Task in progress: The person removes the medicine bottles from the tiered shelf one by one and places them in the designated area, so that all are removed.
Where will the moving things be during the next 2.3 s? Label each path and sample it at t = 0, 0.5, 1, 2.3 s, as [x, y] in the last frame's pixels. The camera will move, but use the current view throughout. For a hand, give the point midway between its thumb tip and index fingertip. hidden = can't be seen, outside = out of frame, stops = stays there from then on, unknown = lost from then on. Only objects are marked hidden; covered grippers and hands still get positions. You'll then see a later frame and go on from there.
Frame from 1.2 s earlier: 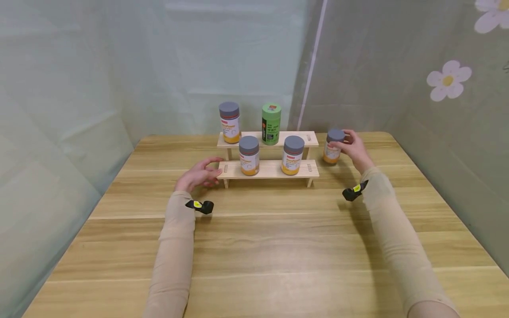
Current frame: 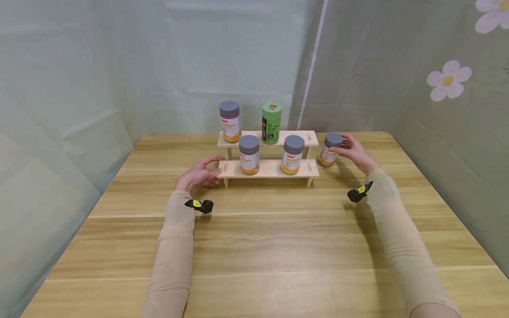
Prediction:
right hand: [326, 141] [324, 135] [319, 124] [290, 112]

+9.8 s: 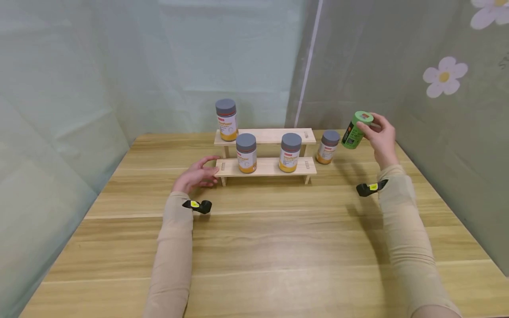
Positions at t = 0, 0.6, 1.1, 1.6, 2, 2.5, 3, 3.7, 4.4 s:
green medicine bottle: [357, 130] [350, 139] [349, 143] [349, 146] [349, 146] [344, 148] stops
right hand: [355, 117] [350, 125] [347, 130] [348, 135] [349, 135] [354, 129] [353, 121] [310, 117] [284, 108]

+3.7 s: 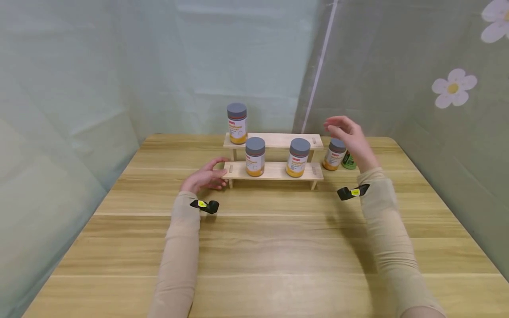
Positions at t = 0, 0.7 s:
right hand: [319, 122] [294, 113]

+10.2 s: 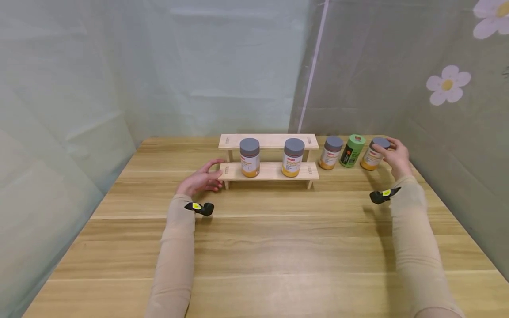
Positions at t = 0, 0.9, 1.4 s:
right hand: [374, 138] [370, 133] [331, 131]

